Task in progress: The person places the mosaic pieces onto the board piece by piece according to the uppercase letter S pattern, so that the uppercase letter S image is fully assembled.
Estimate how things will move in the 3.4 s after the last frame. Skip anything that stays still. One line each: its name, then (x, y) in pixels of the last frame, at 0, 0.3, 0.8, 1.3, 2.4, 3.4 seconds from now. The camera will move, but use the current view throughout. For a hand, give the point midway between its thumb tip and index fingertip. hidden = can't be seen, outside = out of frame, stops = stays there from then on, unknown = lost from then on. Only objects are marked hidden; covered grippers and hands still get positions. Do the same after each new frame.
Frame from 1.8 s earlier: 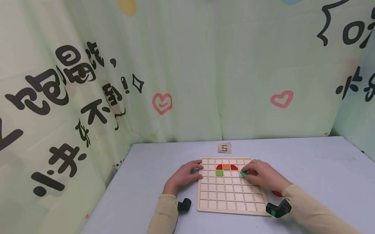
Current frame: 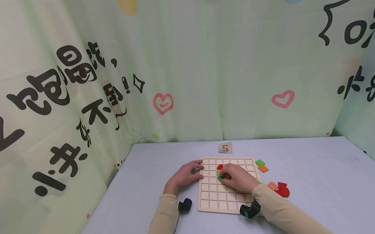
right hand: (224, 178) (224, 178) (229, 175) (254, 167) (267, 168) (266, 171)

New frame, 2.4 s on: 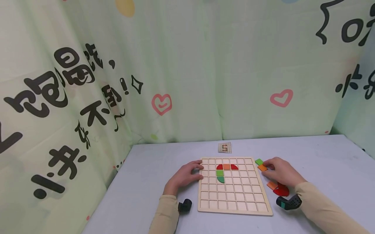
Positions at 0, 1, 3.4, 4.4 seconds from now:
orange square tile: (262, 168) (264, 171) (228, 178) (228, 180)
right hand: (266, 167) (265, 170) (231, 178) (232, 177)

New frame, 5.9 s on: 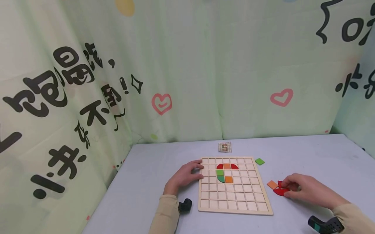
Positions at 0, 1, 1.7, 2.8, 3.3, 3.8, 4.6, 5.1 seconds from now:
red quarter-circle tile: (285, 190) (289, 188) (290, 188) (280, 177) (252, 174) (240, 178) (236, 179) (236, 179)
right hand: (285, 189) (287, 188) (289, 188) (278, 177) (251, 174) (240, 178) stops

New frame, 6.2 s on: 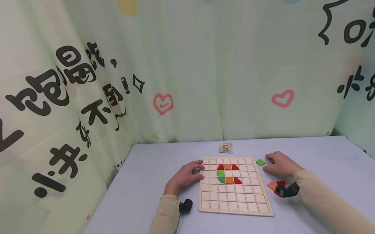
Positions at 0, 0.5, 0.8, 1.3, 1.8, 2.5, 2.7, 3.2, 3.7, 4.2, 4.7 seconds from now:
light green square tile: (261, 162) (261, 161) (261, 162) (263, 163) (265, 164) (265, 161) (261, 164) (249, 175) (242, 186) (240, 188) (239, 188)
right hand: (268, 162) (262, 162) (263, 164) (264, 164) (267, 165) (267, 163) (262, 164) (250, 177) (241, 186) stops

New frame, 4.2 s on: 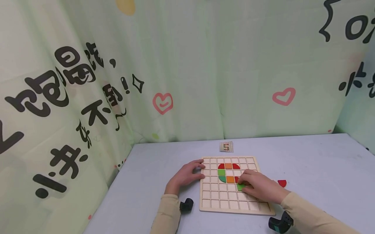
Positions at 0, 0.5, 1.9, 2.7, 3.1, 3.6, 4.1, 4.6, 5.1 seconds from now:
red quarter-circle tile: (282, 183) (282, 183) (282, 183) (282, 183) (281, 180) (280, 179) (280, 179) (280, 177) (256, 183)
right hand: (242, 188) (241, 188) (290, 181) (282, 183) (281, 180) (280, 179) (281, 179) (280, 178) (256, 184)

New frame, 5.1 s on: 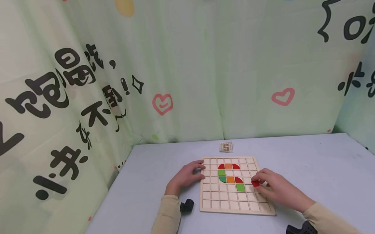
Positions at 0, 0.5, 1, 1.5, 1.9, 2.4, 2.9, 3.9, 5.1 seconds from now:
red quarter-circle tile: (256, 183) (246, 188) (246, 191) (245, 195) (242, 195) stops
right hand: (256, 184) (247, 190) (247, 192) (245, 195) (244, 195) (244, 195) (243, 195) (243, 194) (272, 179)

